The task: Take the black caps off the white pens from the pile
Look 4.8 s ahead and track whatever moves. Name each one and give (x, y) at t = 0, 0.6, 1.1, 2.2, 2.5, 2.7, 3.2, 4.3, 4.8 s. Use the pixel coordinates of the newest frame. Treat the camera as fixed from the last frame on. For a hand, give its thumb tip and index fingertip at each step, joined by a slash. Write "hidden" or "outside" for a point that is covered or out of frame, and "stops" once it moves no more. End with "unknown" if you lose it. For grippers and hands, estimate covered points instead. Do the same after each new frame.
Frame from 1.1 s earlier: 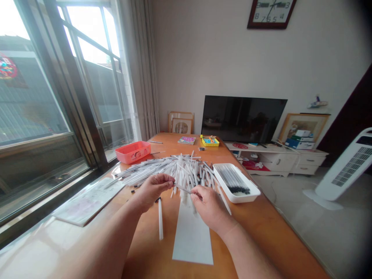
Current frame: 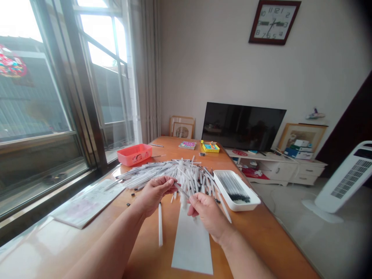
white pen with black tip: (183, 193) (182, 192) (184, 193) (183, 194) (183, 196) (184, 198) (183, 198) (185, 207) (199, 202)
left hand: (175, 181)/(177, 184) (174, 181)/(177, 182) (174, 180)/(178, 180) (173, 180)/(175, 182) (174, 180)/(175, 184) (174, 181)/(176, 184) (175, 182)/(176, 185) (176, 182)/(179, 183) (166, 184)/(169, 181)
right hand: (192, 197)/(190, 206) (191, 194)/(187, 206) (192, 193)/(187, 205) (191, 195)/(187, 208) (191, 196)/(187, 205) (188, 199)/(187, 209) (188, 199)/(186, 205) (185, 204)/(185, 212) (199, 190)/(199, 196)

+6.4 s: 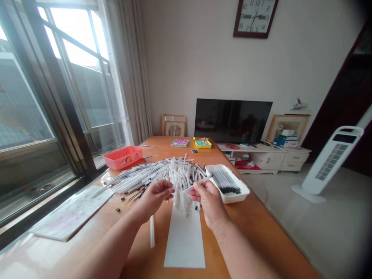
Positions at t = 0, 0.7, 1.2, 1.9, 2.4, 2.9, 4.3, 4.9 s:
white pen with black tip: (197, 184) (193, 185) (192, 186) (190, 188) (188, 186) (225, 167) hidden hidden
left hand: (174, 189)/(173, 190) (179, 194)/(179, 193) (179, 194)/(178, 201) (179, 194)/(178, 201) (176, 194)/(176, 195) (161, 178)/(160, 178) (153, 186)/(154, 183) (163, 197)/(173, 192)
right hand: (195, 181)/(195, 185) (194, 183)/(193, 185) (193, 183)/(191, 186) (190, 184)/(189, 187) (205, 176)/(203, 180) (230, 174)/(230, 174) (209, 181)/(207, 181) (202, 184)/(201, 186)

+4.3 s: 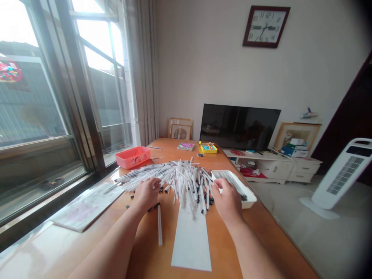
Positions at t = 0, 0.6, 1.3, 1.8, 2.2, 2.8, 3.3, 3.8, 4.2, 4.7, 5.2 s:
white pen barrel: hidden hidden hidden (191, 197) (201, 187) (201, 186) (201, 185) (206, 185) (206, 182) (205, 183) (203, 187)
left hand: (162, 186)/(163, 184) (171, 197)/(180, 193) (173, 199)/(177, 199) (186, 198)/(187, 198) (175, 195)/(171, 197) (166, 197)/(166, 200) (156, 188)/(157, 188) (161, 179)/(161, 180) (158, 178)/(158, 179) (160, 180)/(158, 180) (159, 177)/(157, 176)
right hand: (217, 185)/(215, 185) (211, 188)/(209, 190) (205, 190)/(203, 193) (193, 199)/(191, 200) (205, 188)/(203, 190) (206, 188)/(204, 190) (208, 186)/(206, 188) (213, 185)/(211, 186) (217, 184)/(216, 187) (215, 186)/(214, 190) (214, 187)/(213, 191)

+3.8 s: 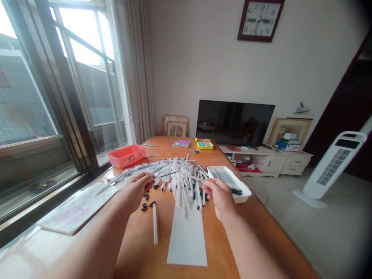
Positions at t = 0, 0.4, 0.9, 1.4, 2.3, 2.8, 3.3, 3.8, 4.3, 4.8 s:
white pen barrel: (201, 182) (201, 179) (200, 180) (197, 184) (184, 189) (181, 192) (181, 191) stops
thin black ink refill: (164, 176) (164, 176) (166, 178) (164, 179) (174, 184) hidden hidden hidden hidden hidden
left hand: (154, 177)/(154, 178) (152, 177)/(151, 177) (153, 178)/(152, 178) (152, 175)/(150, 175) (167, 179)/(167, 176) (170, 182)/(170, 177) (161, 176)/(160, 168) (154, 189)/(155, 188) (160, 193)/(162, 193) (165, 182)/(164, 182)
right hand: (208, 182)/(206, 183) (212, 180)/(211, 184) (210, 182)/(209, 186) (209, 183)/(208, 188) (192, 194)/(191, 195) (185, 198)/(183, 198) (186, 200)/(184, 200) (189, 197)/(186, 197) stops

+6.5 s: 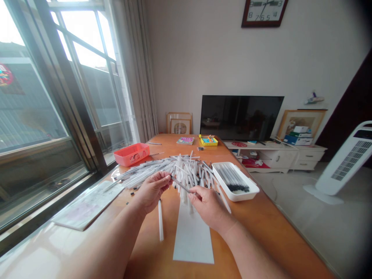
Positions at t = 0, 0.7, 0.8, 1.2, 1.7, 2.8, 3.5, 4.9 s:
white pen barrel: (185, 188) (184, 186) (184, 187) (185, 186) (185, 186) (184, 189) (186, 192) (204, 192)
right hand: (192, 196)/(189, 198) (192, 187)/(191, 197) (191, 188)/(192, 193) (193, 186)/(191, 197) (194, 186)/(190, 199) (191, 188)/(190, 197) (193, 188)/(189, 204) (202, 181)/(200, 186)

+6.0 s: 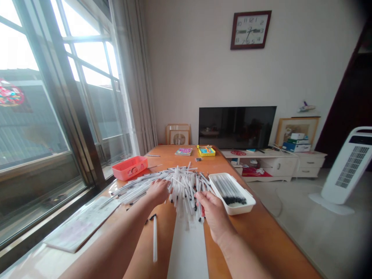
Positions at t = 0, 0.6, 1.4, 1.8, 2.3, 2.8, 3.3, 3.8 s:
white pen barrel: (199, 203) (197, 200) (198, 206) (197, 209) (195, 206) (199, 198) (198, 194) (196, 197)
left hand: (166, 189)/(172, 185) (174, 180)/(175, 179) (169, 191)/(171, 191) (156, 204)/(158, 201) (160, 202)/(160, 204) (172, 197)/(174, 200) (183, 206)/(182, 212) (185, 209)/(185, 213)

